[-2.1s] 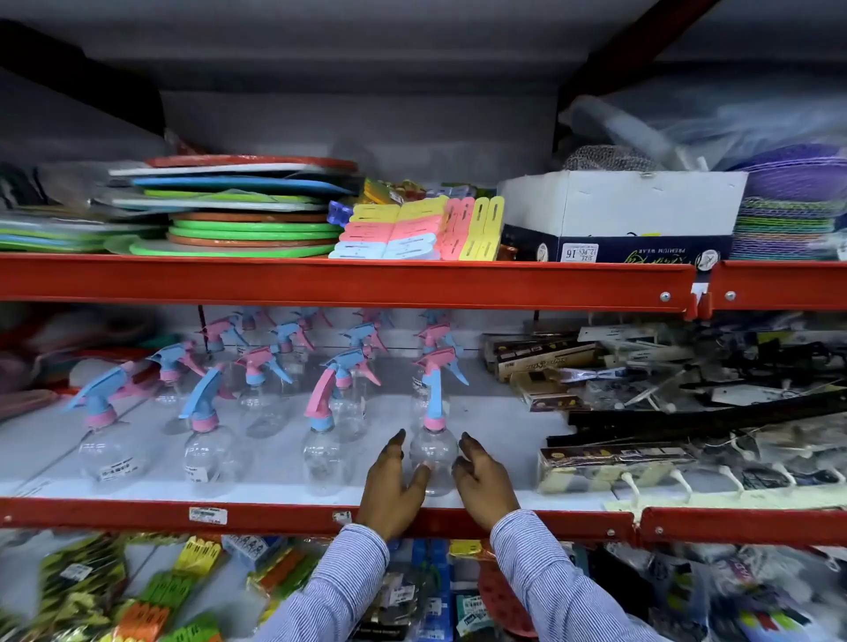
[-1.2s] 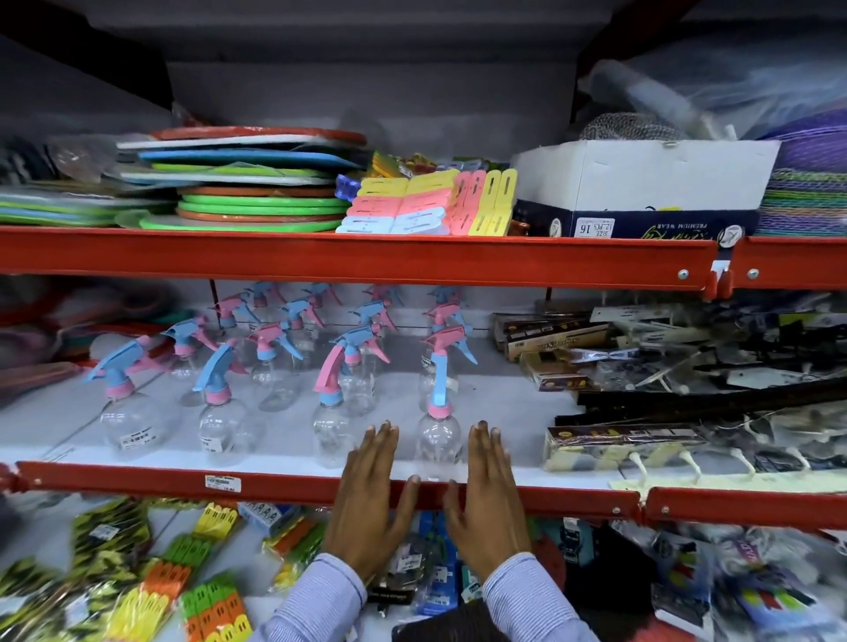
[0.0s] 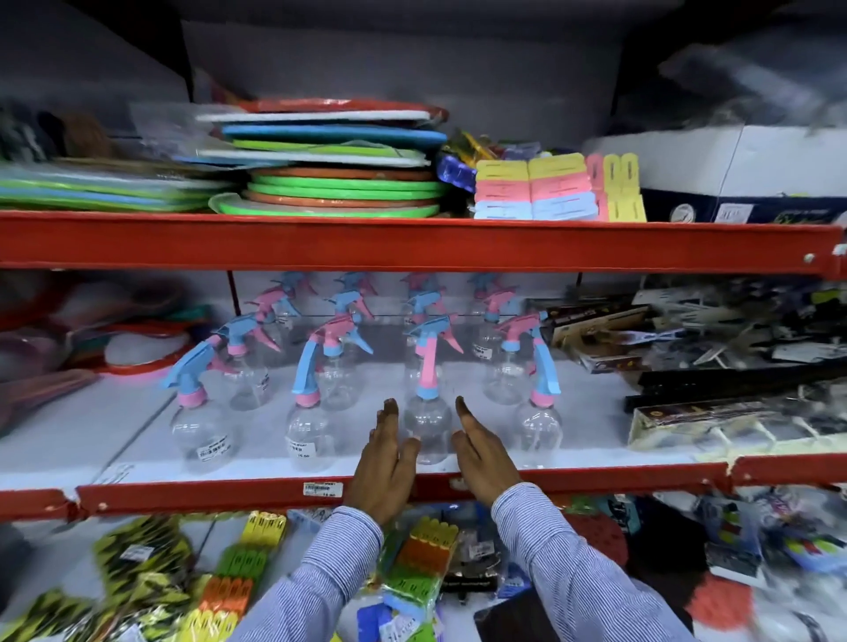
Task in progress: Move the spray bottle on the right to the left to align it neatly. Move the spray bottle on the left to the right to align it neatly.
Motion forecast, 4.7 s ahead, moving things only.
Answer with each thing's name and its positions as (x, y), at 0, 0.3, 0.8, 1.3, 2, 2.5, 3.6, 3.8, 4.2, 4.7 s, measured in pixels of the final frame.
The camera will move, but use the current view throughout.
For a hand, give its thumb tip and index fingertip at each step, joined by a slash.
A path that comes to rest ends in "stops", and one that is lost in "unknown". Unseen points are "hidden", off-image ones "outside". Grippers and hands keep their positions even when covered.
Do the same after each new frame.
left hand: (416, 434)/(394, 399) (420, 440)/(408, 406) (427, 471)/(397, 418) (318, 528)/(284, 466) (291, 455)/(276, 409) (295, 464)/(292, 419) (138, 486)/(130, 430) (162, 464)/(150, 415) (147, 471)/(161, 419) (148, 471)/(148, 434)
right hand: (459, 431)/(460, 399) (455, 437)/(452, 407) (453, 459)/(462, 411) (366, 509)/(368, 450) (333, 450)/(347, 411) (338, 455)/(346, 416) (200, 474)/(226, 419) (215, 456)/(240, 407) (214, 465)/(228, 417) (222, 461)/(223, 417)

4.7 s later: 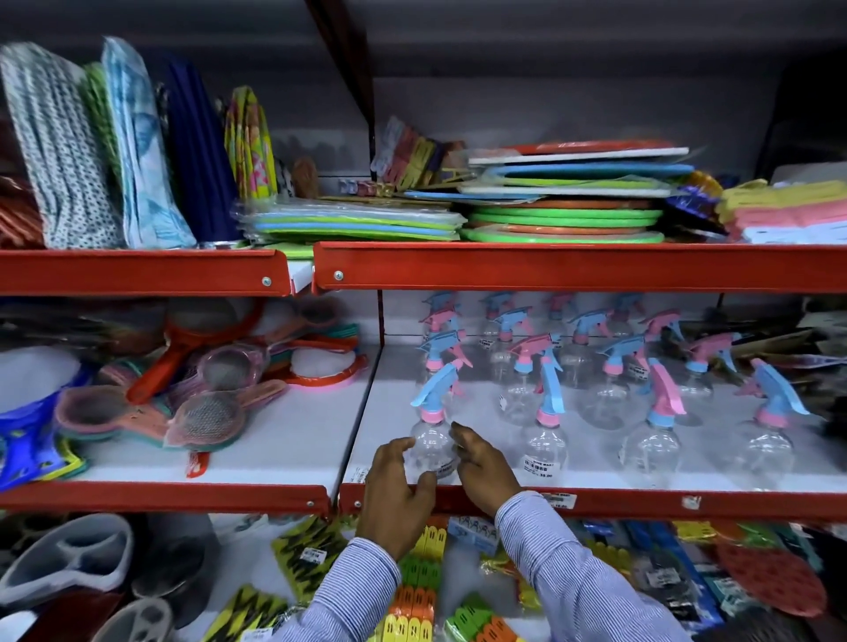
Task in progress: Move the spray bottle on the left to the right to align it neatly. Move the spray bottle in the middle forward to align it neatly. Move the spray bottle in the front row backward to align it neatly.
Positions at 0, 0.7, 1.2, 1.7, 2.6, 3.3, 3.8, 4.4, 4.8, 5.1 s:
left hand: (429, 472)/(420, 438) (429, 464)/(425, 423) (431, 463)/(427, 422) (430, 463)/(428, 420) (529, 482)/(518, 442) (561, 473)/(531, 426) (561, 477)/(548, 434) (566, 477)/(555, 431) (566, 477)/(557, 431) (567, 478)/(568, 432)
right hand: (465, 467)/(451, 426) (466, 479)/(454, 439) (464, 480)/(457, 438) (465, 482)/(458, 439) (592, 476)/(584, 442) (590, 482)/(578, 452) (586, 482)/(571, 441) stops

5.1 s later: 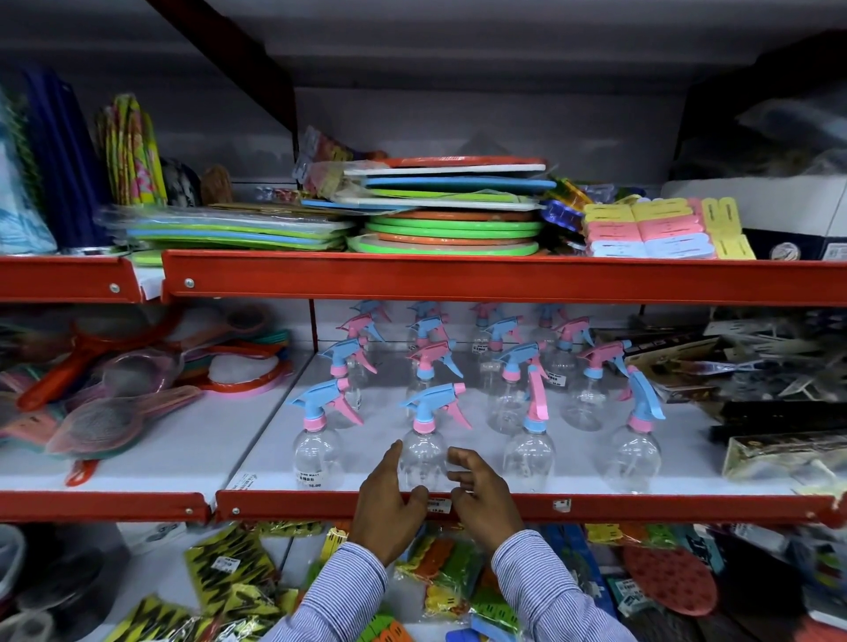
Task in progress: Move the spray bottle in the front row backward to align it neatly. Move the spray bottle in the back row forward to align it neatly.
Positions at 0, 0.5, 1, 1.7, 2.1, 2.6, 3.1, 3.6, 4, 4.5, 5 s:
left hand: (424, 483)/(426, 438) (417, 489)/(403, 439) (531, 494)/(507, 443) (534, 470)/(511, 430) (537, 482)/(515, 443) (542, 484)/(516, 436) (539, 485)/(514, 436) (607, 500)/(610, 463) (657, 485)/(632, 449) (656, 474)/(611, 430) (656, 479)/(622, 437)
right hand: (458, 492)/(447, 451) (477, 498)/(461, 458) (573, 478)/(570, 444) (560, 486)/(551, 453) (559, 488)/(547, 444) (567, 488)/(552, 450) (566, 491)/(554, 449) (683, 497)/(671, 480) (660, 473)/(650, 429) (672, 486)/(662, 456) (669, 484)/(655, 452)

